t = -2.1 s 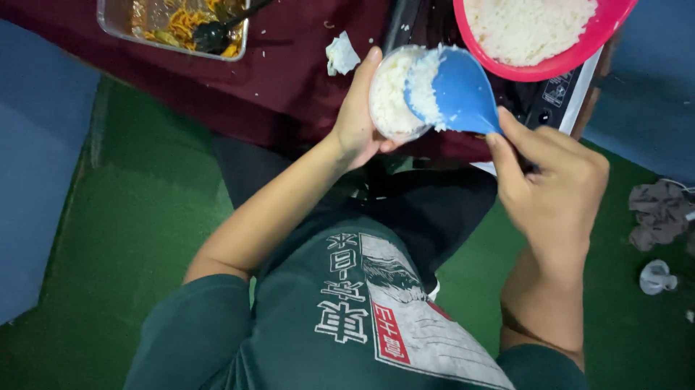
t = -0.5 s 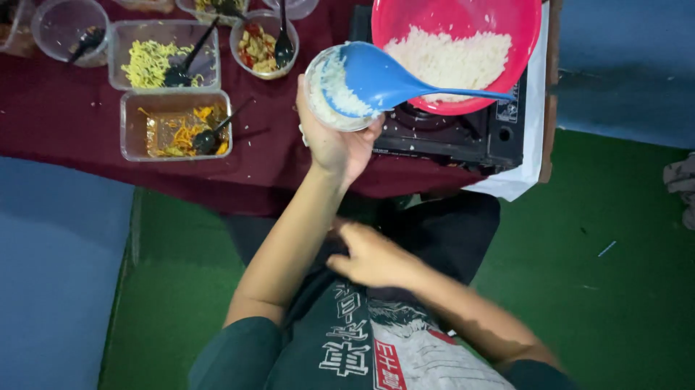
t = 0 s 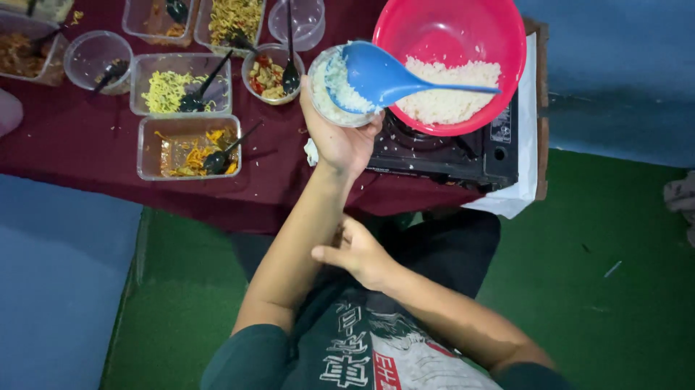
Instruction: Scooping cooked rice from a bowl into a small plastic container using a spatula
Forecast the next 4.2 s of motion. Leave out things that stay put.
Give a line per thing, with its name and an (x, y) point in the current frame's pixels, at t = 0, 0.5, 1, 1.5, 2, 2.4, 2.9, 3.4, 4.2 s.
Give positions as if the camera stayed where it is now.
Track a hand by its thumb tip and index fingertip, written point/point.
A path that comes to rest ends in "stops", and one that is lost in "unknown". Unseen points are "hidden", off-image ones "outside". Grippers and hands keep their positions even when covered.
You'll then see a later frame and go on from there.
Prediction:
small clear round plastic container of rice: (343, 87) (369, 100) (379, 110) (374, 120) (361, 150) (362, 166) (357, 165) (351, 153) (406, 204)
blue plastic rice spatula: (389, 78) (410, 97) (419, 110) (411, 120) (396, 147) (393, 146) (396, 161) (386, 138) (432, 164)
left hand: (303, 76)/(356, 67) (329, 85)/(381, 75) (341, 88)/(391, 88) (337, 100)/(384, 102) (325, 128)/(372, 130) (329, 138)/(378, 143) (324, 135)/(372, 135) (314, 133)/(369, 130) (385, 184)/(408, 183)
right hand: (310, 253)/(313, 220) (312, 262)/(315, 243) (304, 278)/(304, 234) (319, 273)/(320, 234) (415, 173)/(435, 134) (422, 177)/(417, 153) (428, 189)/(423, 165) (420, 158)/(419, 144) (389, 237)/(428, 189)

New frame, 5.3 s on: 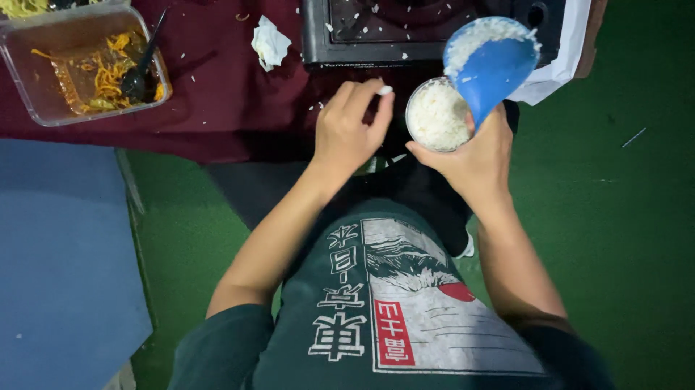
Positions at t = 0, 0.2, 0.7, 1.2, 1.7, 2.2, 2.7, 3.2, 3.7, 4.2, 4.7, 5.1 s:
small clear round plastic container of rice: (440, 116) (431, 116) (410, 113) (346, 90) (321, 83) (330, 83) (342, 63) (348, 60) (347, 64) (340, 70) (335, 63) (332, 70)
blue plastic rice spatula: (489, 68) (472, 67) (454, 63) (440, 46) (388, 65) (365, 81) (387, 57) (398, 65) (394, 66) (383, 78) (376, 70) (379, 78)
left hand: (390, 94)/(384, 85) (418, 119)/(413, 104) (363, 88)/(383, 83) (299, 58)/(357, 68) (271, 40)/(335, 54) (288, 47)/(335, 76) (291, 33)/(350, 40) (305, 18)/(366, 30) (298, 26)/(365, 32) (299, 36)/(356, 44) (290, 36)/(347, 40) (288, 40)/(349, 47)
right hand: (415, 142)/(470, 100) (409, 142)/(455, 106) (387, 144)/(439, 89) (430, 96)/(450, 85) (426, 103)/(421, 80) (406, 107)/(398, 83) (428, 90)/(423, 67) (437, 94)/(431, 70) (437, 92)/(430, 70) (425, 95)/(411, 76) (419, 93)/(413, 70) (424, 99)/(412, 75)

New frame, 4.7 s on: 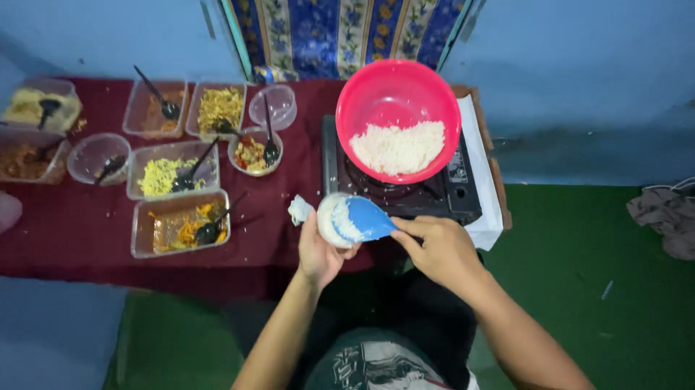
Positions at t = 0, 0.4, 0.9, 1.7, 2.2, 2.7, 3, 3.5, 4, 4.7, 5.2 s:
small clear round plastic container of rice: (341, 220) (339, 224) (341, 227) (353, 229) (351, 230) (344, 235) (340, 235) (337, 245) (330, 253) (340, 297) (341, 302)
blue plastic rice spatula: (367, 220) (369, 225) (375, 222) (385, 224) (379, 225) (371, 229) (368, 230) (364, 244) (356, 249) (363, 303) (366, 316)
left hand: (314, 205)/(348, 208) (312, 208)/(350, 211) (314, 204)/(352, 210) (327, 207)/(360, 215) (323, 208)/(357, 218) (317, 213)/(356, 220) (313, 212)/(346, 221) (311, 227)/(354, 230) (302, 238)/(350, 239) (312, 279)/(355, 288) (313, 282)/(349, 293)
right hand: (394, 232)/(390, 219) (398, 235)/(389, 223) (400, 235)/(393, 219) (410, 237)/(403, 222) (404, 236)/(398, 221) (399, 241)/(390, 225) (397, 245)/(390, 230) (394, 255)/(390, 242) (387, 262)/(383, 245) (394, 318)/(393, 300) (397, 332)/(391, 314)

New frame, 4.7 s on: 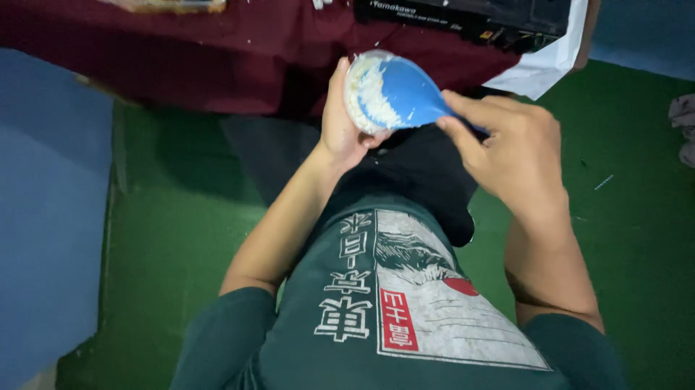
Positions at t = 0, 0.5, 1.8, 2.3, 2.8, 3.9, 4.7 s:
small clear round plastic container of rice: (375, 92) (370, 104) (401, 91) (387, 98) (381, 61) (375, 23) (382, 37)
blue plastic rice spatula: (407, 94) (410, 110) (436, 90) (424, 82) (431, 35) (431, 9) (422, 13)
left hand: (343, 60)/(395, 84) (340, 73)/(382, 95) (378, 53)/(413, 86) (364, 61)/(405, 80) (347, 24)/(396, 33) outside/(398, 3) (348, 5)/(400, 13)
right hand: (443, 117)/(447, 94) (442, 134)/(441, 112) (463, 106)/(457, 89) (453, 105)/(451, 80) (465, 59)/(471, 30) (467, 34)/(475, 12) (456, 36)/(459, 14)

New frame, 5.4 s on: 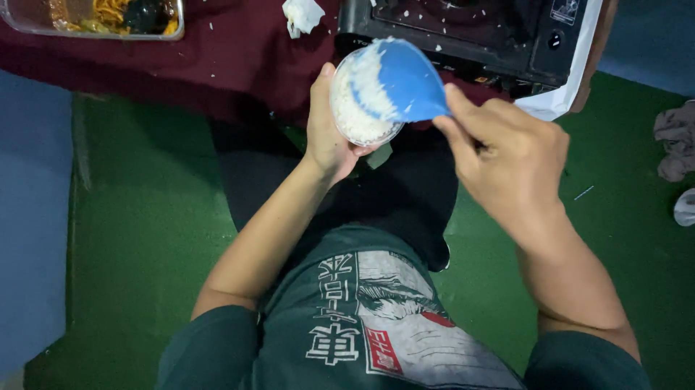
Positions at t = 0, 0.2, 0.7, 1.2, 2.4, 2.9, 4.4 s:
small clear round plastic container of rice: (366, 100) (363, 100) (363, 101) (349, 98) (345, 106) stops
blue plastic rice spatula: (407, 83) (398, 92) (407, 80) (381, 104) (374, 109) (402, 95) (382, 113)
left hand: (327, 67)/(388, 69) (324, 66)/(391, 80) (324, 65)/(384, 71) (301, 71)/(382, 79) (304, 75)/(367, 85) (303, 77)/(365, 77) (307, 74)/(372, 92)
right hand: (440, 114)/(447, 92) (435, 123)/(443, 96) (441, 108)/(445, 89) (419, 125)/(422, 103) (409, 137)/(417, 108) (435, 124)/(440, 106) (419, 121)/(418, 110)

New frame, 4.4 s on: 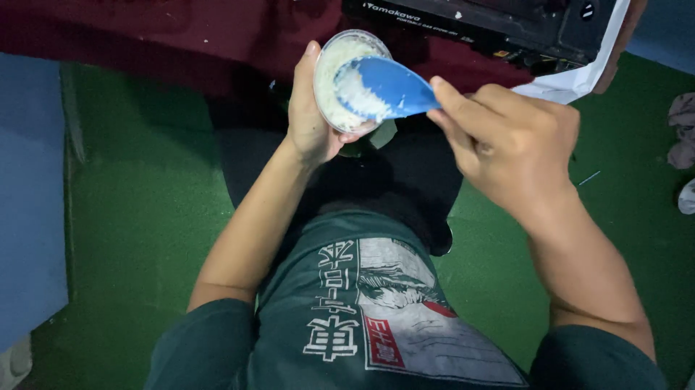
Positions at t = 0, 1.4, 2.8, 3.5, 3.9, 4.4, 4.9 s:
small clear round plastic container of rice: (353, 82) (351, 81) (327, 45) (339, 24) (240, 104) (197, 116) (221, 35)
blue plastic rice spatula: (393, 90) (400, 83) (412, 34) (410, 5) (487, 79) (498, 86) (515, 31)
left hand: (311, 43)/(382, 66) (311, 40)/(382, 56) (284, 1)/outside outside (194, 75)/(238, 67) (132, 88)/(199, 72) outside
right hand: (433, 100)/(434, 88) (438, 106)/(442, 84) (450, 75)/(456, 43) (449, 54)/(453, 18) (504, 121)/(513, 99) (514, 128)/(520, 107) (528, 87)/(538, 60)

